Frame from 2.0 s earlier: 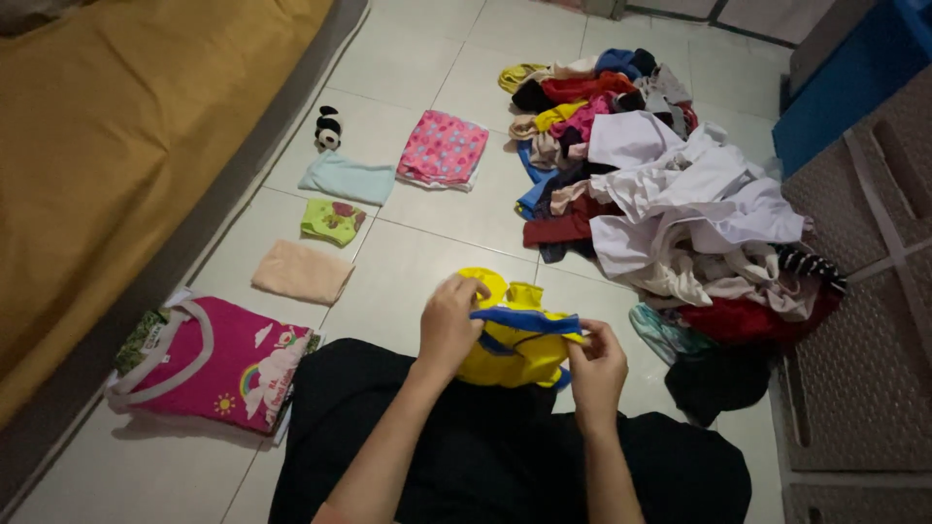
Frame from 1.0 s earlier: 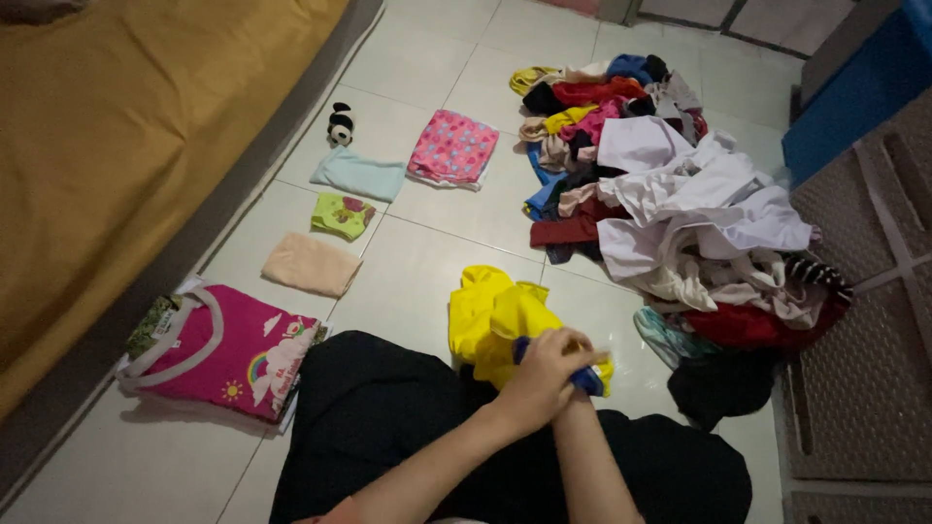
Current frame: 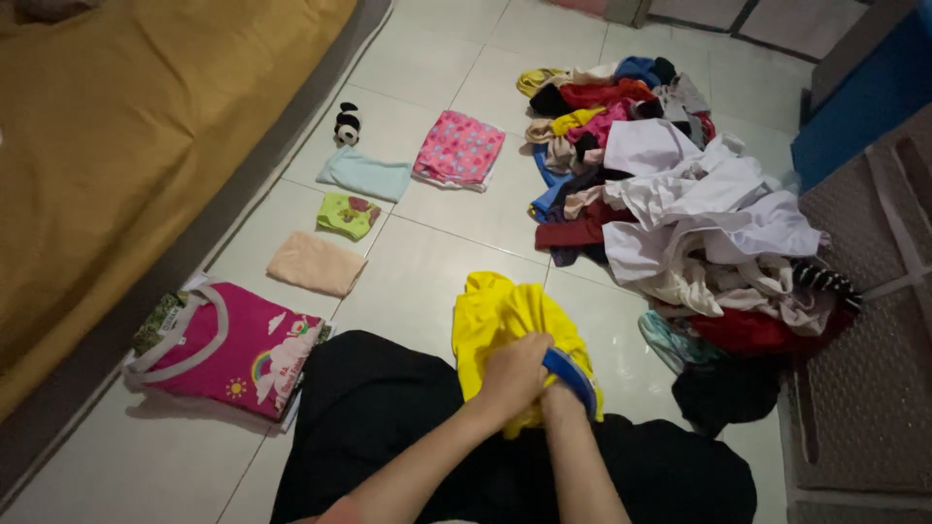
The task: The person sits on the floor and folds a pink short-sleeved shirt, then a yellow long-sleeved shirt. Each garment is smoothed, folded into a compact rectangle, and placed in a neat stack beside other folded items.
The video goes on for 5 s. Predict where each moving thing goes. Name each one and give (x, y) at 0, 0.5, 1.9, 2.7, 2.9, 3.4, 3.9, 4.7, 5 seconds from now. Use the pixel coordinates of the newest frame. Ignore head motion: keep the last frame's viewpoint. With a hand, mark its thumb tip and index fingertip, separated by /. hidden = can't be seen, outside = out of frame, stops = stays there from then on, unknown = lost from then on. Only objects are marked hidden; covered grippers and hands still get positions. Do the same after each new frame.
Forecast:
yellow long-sleeved shirt with blue trim: (517, 332) (538, 371) (499, 306) (537, 313) (540, 310) (496, 333) (547, 343) (490, 287) (520, 304)
left hand: (550, 366)/(553, 352) (612, 483)/(577, 470) (522, 251)/(540, 260) (495, 281)/(500, 259) (516, 277)/(520, 266) (529, 299)/(534, 291) (602, 427)/(603, 407) (354, 202)/(356, 219) (441, 221)/(443, 221)
right hand: (513, 350)/(515, 324) (517, 359)/(522, 328) (518, 282)/(558, 235) (617, 267)/(619, 279) (623, 263)/(627, 271) (525, 329)/(531, 324) (508, 338)/(510, 328) (648, 344)/(654, 328) (641, 310)/(678, 284)

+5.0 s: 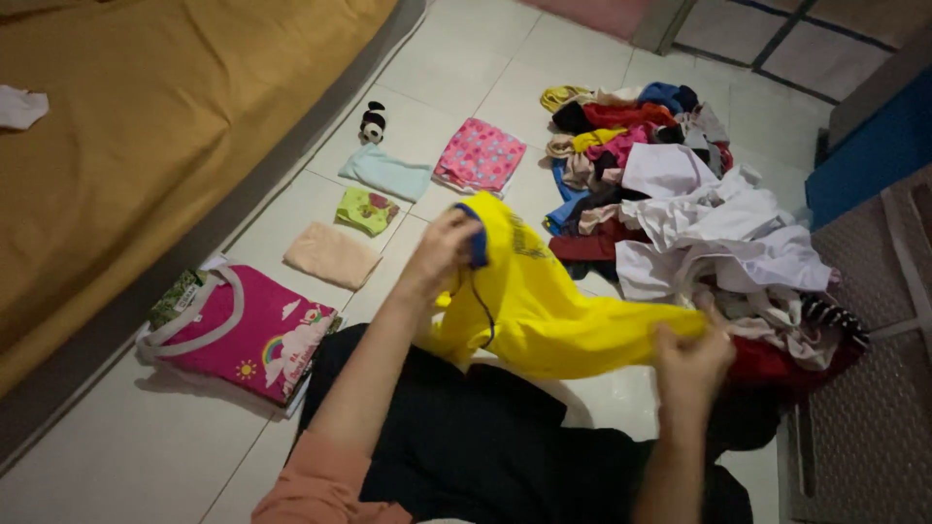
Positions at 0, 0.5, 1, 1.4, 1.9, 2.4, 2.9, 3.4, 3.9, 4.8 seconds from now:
yellow long-sleeved shirt with blue trim: (542, 310) (516, 326) (524, 344) (530, 350) (527, 365) (533, 366) (526, 341) (531, 343) (542, 336) (564, 331)
left hand: (470, 222)/(472, 222) (550, 284)/(546, 290) (543, 292)/(531, 292) (524, 284)/(501, 285) (507, 303)/(509, 288) (546, 296)/(536, 292) (499, 284)/(500, 274) (492, 278)/(494, 270) (496, 260)/(485, 264) (501, 253)/(499, 244)
right hand: (661, 325)/(700, 304) (580, 311)/(584, 270) (578, 297)/(566, 324) (582, 299)/(596, 319) (556, 335)/(560, 330) (558, 310)/(568, 298) (595, 293)/(584, 282) (623, 313)/(618, 300) (625, 344)/(637, 307) (689, 308)/(695, 309)

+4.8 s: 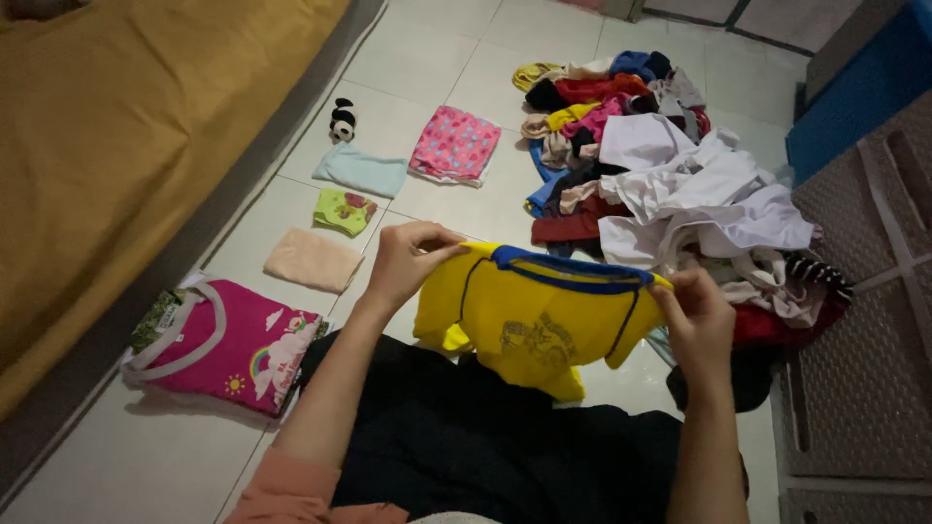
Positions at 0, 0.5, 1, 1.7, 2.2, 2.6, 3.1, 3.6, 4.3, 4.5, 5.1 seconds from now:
yellow long-sleeved shirt with blue trim: (536, 320) (551, 285) (570, 189) (442, 154) (424, 214) (490, 289) (504, 280) stops
left hand: (463, 249)/(461, 240) (467, 187)/(460, 177) (460, 67)/(466, 54) (272, 50)/(281, 29) (472, 240)/(471, 223) (550, 378)/(557, 367) (454, 303)/(442, 273) (448, 294)/(437, 266) (445, 314)/(431, 281) (445, 323)/(426, 284) (434, 324)/(441, 311)
right hand: (657, 285)/(663, 285) (658, 267)/(682, 249) (788, 146)/(796, 138) (596, 79)/(593, 77) (588, 182)/(577, 173) (571, 300)/(581, 278) (527, 330)/(551, 303) (521, 329)/(545, 304) (555, 334)/(563, 322) (525, 356)/(554, 323) (535, 399)/(523, 368)

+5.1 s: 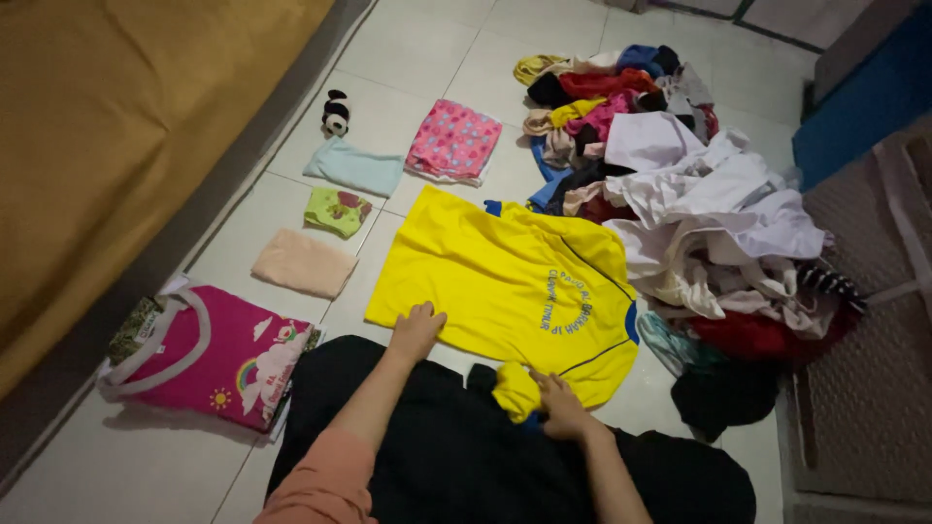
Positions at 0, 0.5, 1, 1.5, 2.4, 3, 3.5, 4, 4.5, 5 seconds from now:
yellow long-sleeved shirt with blue trim: (505, 291) (503, 300) (511, 310) (504, 292) (506, 295) (506, 295) (507, 294) (505, 295) (505, 294) (537, 278)
left hand: (432, 333)/(439, 319) (389, 315)/(390, 311) (385, 295)/(381, 293) (403, 273)/(380, 259) (403, 292)/(394, 267) (390, 290)/(389, 274) (392, 294)/(389, 272) (390, 295)/(386, 277) (392, 292)/(380, 273) (379, 244)/(386, 236)
right hand: (537, 411)/(525, 379) (580, 400)/(579, 398) (608, 415)/(600, 399) (588, 318)/(594, 327) (597, 362)/(617, 350) (625, 343)/(629, 353) (630, 343)/(632, 349) (610, 355)/(616, 370) (621, 342)/(633, 366) (688, 324)/(686, 323)

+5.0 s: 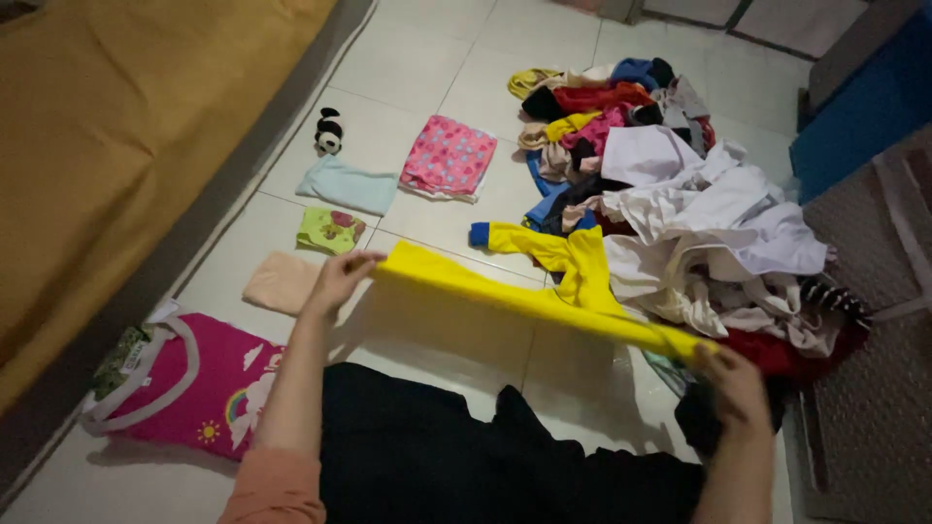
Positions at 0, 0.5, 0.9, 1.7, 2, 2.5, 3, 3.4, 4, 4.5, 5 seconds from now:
yellow long-sleeved shirt with blue trim: (539, 298) (585, 232) (594, 157) (516, 298) (516, 299) (512, 318) (511, 319) (504, 318) (502, 324) (502, 324) (513, 330)
left hand: (375, 266)/(383, 257) (376, 102)/(375, 66) (384, 26)/(380, 5) (380, 303)/(382, 295) (379, 307)/(382, 296) (385, 320)/(382, 309) (378, 310)/(384, 299) (386, 314)/(387, 296) (448, 337)/(434, 305) (523, 279)/(518, 255) (548, 256)/(534, 252)
right hand: (697, 346)/(695, 345) (896, 203)/(904, 194) (882, 115)/(897, 99) (631, 391)/(621, 384) (627, 392)/(626, 385) (614, 403)/(638, 392) (620, 405)/(632, 401) (625, 382)/(634, 373) (563, 391)/(596, 355) (565, 378)/(594, 345) (562, 368)/(590, 333)

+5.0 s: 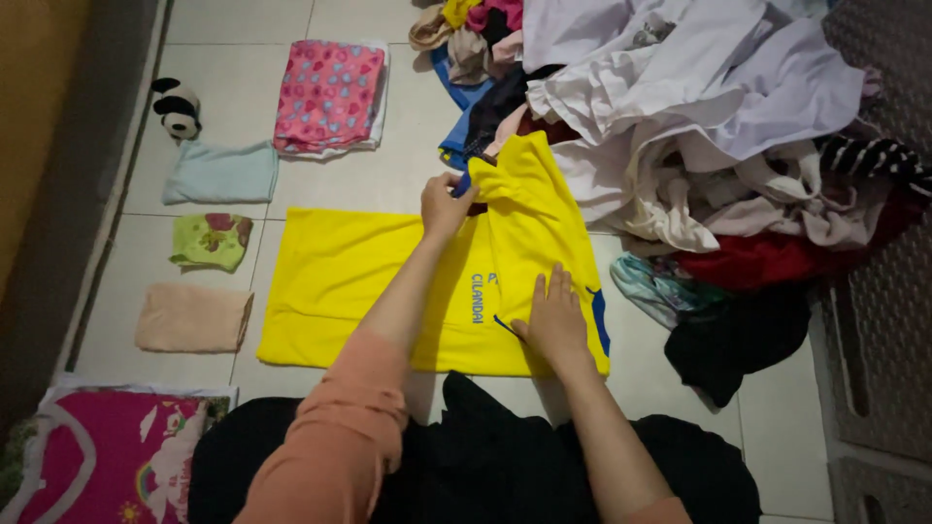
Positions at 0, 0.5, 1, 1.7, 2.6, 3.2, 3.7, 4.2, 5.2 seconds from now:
yellow long-sleeved shirt with blue trim: (459, 284) (453, 285) (444, 285) (442, 283) (431, 288) (431, 292) (427, 295) (423, 295) (429, 284)
left hand: (475, 187)/(459, 185) (387, 262)/(371, 257) (375, 306)/(359, 291) (363, 304)/(362, 303) (352, 293)/(353, 276) (351, 312)/(351, 295) (334, 313)/(335, 293) (383, 315)/(381, 293) (355, 239)/(347, 198)
right hand: (514, 325)/(543, 273) (518, 339)/(543, 298) (530, 354)/(545, 341) (546, 324)/(543, 314) (542, 328)/(542, 316) (550, 358)/(557, 327) (565, 357)/(569, 347) (487, 332)/(481, 307) (530, 202)/(550, 171)

